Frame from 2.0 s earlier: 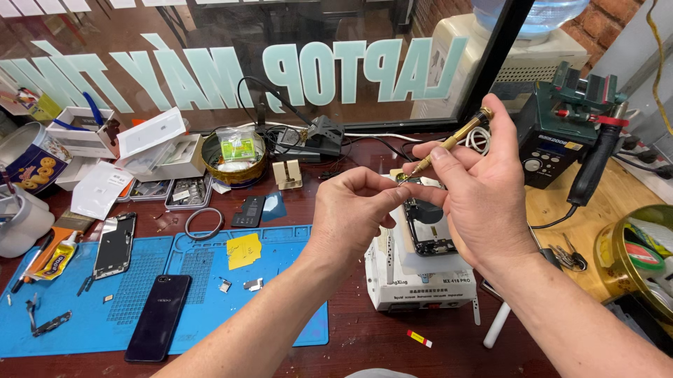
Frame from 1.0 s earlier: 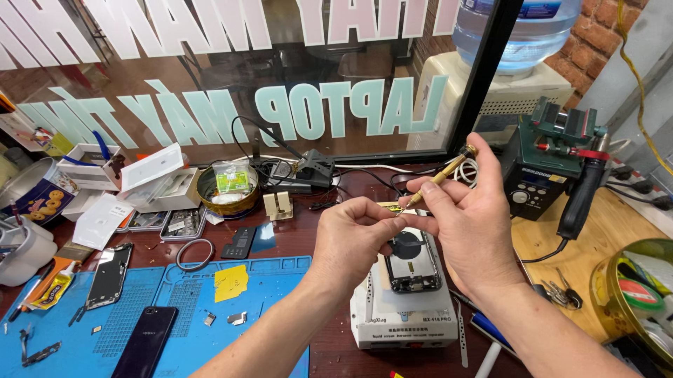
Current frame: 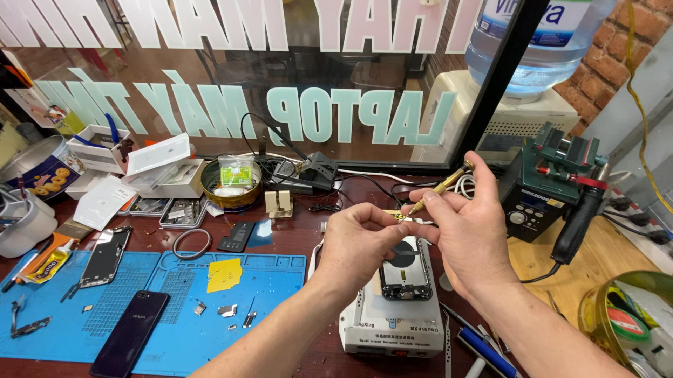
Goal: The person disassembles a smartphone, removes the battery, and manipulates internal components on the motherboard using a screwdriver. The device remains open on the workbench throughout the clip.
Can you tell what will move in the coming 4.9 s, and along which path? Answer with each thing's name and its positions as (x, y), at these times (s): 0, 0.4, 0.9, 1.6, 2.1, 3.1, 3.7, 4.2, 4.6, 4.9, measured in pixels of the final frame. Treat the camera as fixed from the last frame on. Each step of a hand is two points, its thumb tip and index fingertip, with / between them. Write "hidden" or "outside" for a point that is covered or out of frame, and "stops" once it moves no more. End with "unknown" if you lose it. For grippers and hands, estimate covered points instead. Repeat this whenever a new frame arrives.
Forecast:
gold precision screwdriver: (437, 191) (467, 203) (450, 238) (445, 243) (440, 246) (436, 249) (426, 248) (424, 246) (429, 250) (433, 251)
opened smartphone chassis: (404, 259) (404, 259) (404, 259) (392, 249) (391, 251) (399, 234) (400, 234) (401, 234) stops
left hand: (410, 227)/(398, 230) (368, 234)/(369, 226) (375, 265)/(377, 273) (392, 269)/(384, 269) (390, 286)/(379, 272) (391, 280)/(381, 248) (392, 280)/(381, 248) (391, 281)/(382, 251) (390, 282)/(382, 255) (391, 282)/(382, 257)
right hand: (433, 193)/(467, 155) (455, 202)/(496, 175) (441, 237)/(466, 220) (435, 241)/(450, 226) (431, 244)/(449, 226) (426, 257)/(455, 219) (417, 258)/(443, 219) (413, 258)/(439, 217) (418, 261)/(445, 219) (422, 262)/(449, 221)

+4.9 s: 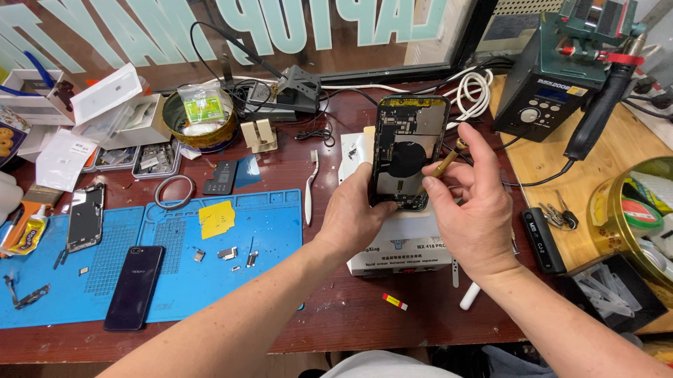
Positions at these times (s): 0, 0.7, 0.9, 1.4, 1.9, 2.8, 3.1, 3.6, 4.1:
gold precision screwdriver: (443, 166) (439, 157) (439, 158) (436, 158) (428, 161) (463, 124) (472, 91) (462, 98) (458, 123)
opened smartphone chassis: (407, 154) (402, 150) (402, 151) (401, 152) (400, 151) (400, 137) (402, 127) (399, 137) (392, 131)
left hand: (393, 206)/(381, 180) (396, 204)/(383, 178) (396, 205)/(382, 182) (393, 206)/(379, 180) (393, 207)/(378, 182) (402, 177)/(397, 172) (403, 149)/(400, 148) (395, 148)/(392, 155) (400, 186)/(386, 169)
right hand: (429, 181)/(462, 127) (427, 167)/(457, 119) (425, 167)/(456, 119) (424, 169)/(453, 116) (420, 173)/(444, 119) (456, 127)/(471, 95) (467, 94)/(495, 59) (458, 95)/(471, 71) (451, 126)/(479, 89)

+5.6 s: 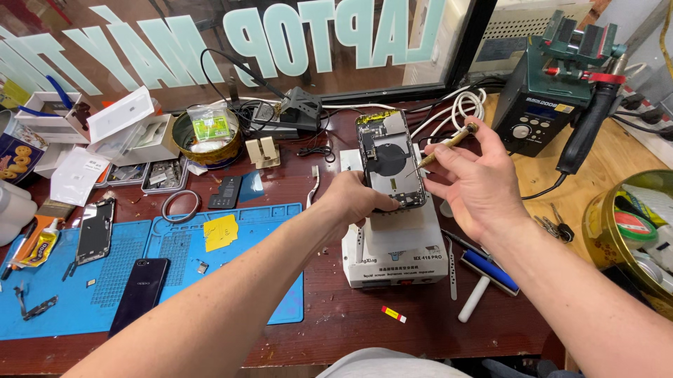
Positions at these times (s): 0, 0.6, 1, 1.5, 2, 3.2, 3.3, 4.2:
gold precision screwdriver: (447, 145) (455, 120) (454, 128) (461, 119) (464, 117) (455, 123) (454, 127) (443, 175)
opened smartphone chassis: (390, 161) (393, 153) (394, 161) (391, 134) (393, 121) (389, 109) (388, 115) (394, 177)
left hand: (396, 205)/(384, 196) (393, 172)/(389, 175) (390, 167)/(386, 172) (395, 174)/(393, 158) (397, 179)/(390, 152) (394, 180)/(389, 146) (397, 183)/(390, 149) (404, 218)/(388, 203)
right hand: (441, 148)/(465, 117) (454, 116)/(460, 102) (452, 123)/(457, 114) (464, 113)/(472, 103) (466, 116)/(474, 99) (463, 120)/(465, 102) (461, 124)/(463, 107) (443, 175)/(452, 161)

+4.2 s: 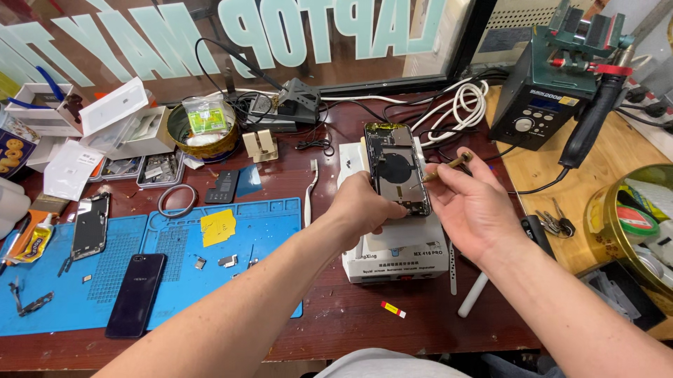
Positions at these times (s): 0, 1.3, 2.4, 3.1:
gold precision screwdriver: (446, 169) (452, 172) (458, 183) (441, 168)
left hand: (405, 213)/(389, 197) (398, 228)/(402, 212) (399, 236)/(400, 221) (402, 231)/(402, 219)
right hand: (446, 169)/(456, 155) (452, 170)/(469, 152) (450, 186)/(484, 156) (432, 175)/(453, 132)

